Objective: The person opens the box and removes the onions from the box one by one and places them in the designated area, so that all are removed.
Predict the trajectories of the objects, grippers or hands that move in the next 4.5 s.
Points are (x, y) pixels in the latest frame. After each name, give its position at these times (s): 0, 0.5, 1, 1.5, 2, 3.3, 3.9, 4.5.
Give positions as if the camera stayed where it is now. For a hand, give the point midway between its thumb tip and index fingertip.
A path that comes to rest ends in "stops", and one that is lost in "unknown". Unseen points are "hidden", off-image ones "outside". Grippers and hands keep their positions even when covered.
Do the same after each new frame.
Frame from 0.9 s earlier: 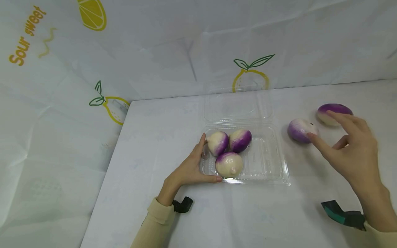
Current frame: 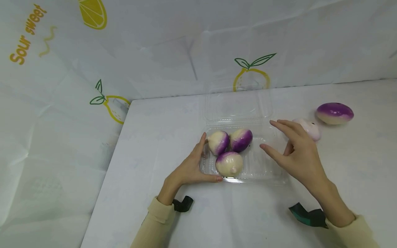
purple and white onion: (241, 140) (241, 140) (240, 141) (242, 140) (247, 141) (252, 146) stops
right hand: (272, 138) (255, 142) (249, 145) (246, 141) (249, 142) (253, 149) stops

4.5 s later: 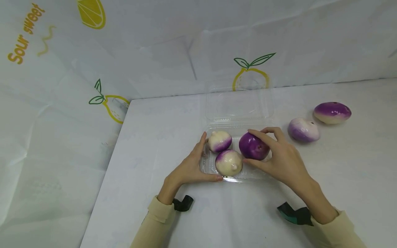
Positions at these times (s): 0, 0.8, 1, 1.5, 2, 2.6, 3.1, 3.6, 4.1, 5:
purple and white onion: (254, 146) (278, 140) (287, 139) (308, 134) (341, 128) (367, 126) (373, 132) (372, 133) stops
right hand: (252, 148) (277, 142) (286, 142) (308, 137) (345, 127) (370, 119) (379, 124) (380, 123) (378, 125) (377, 127)

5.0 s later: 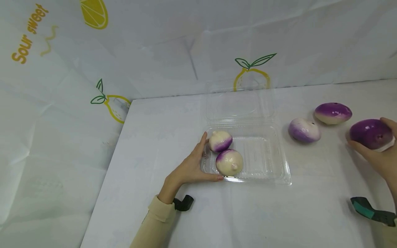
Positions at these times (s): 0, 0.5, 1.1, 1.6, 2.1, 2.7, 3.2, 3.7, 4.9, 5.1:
right hand: (378, 127) (373, 125) (350, 119) (321, 128) (285, 139) (245, 151) (232, 156) (230, 158) (232, 158) (234, 158)

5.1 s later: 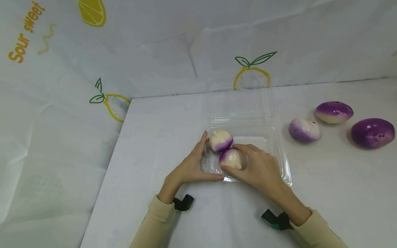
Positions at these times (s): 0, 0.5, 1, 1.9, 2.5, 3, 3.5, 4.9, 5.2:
purple and white onion: (231, 160) (234, 158) (235, 159) (240, 159) (254, 156) (276, 157) (294, 158) (320, 159) (321, 159)
right hand: (234, 157) (236, 157) (237, 158) (243, 160) (262, 161) (286, 164) (307, 166) (330, 166) (332, 167)

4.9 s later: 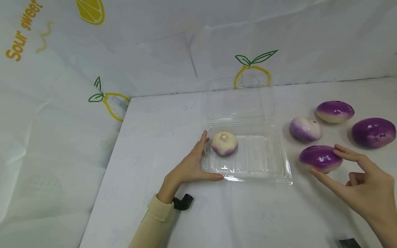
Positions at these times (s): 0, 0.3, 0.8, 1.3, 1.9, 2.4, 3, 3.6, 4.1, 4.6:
right hand: (331, 166) (333, 167) (331, 168) (332, 163) (330, 162) (332, 160) (333, 163) (330, 160) (313, 155) (280, 146)

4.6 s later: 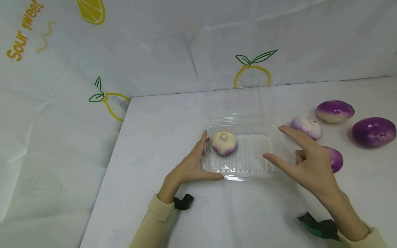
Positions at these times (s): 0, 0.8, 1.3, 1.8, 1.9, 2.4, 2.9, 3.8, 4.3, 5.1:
purple and white onion: (225, 143) (225, 143) (225, 143) (226, 143) (227, 143) (227, 143) (226, 144) (230, 144) (235, 144) (262, 146)
right hand: (280, 146) (240, 140) (233, 140) (232, 142) (231, 142) (232, 143) (231, 144) (235, 145) (238, 145) (266, 149)

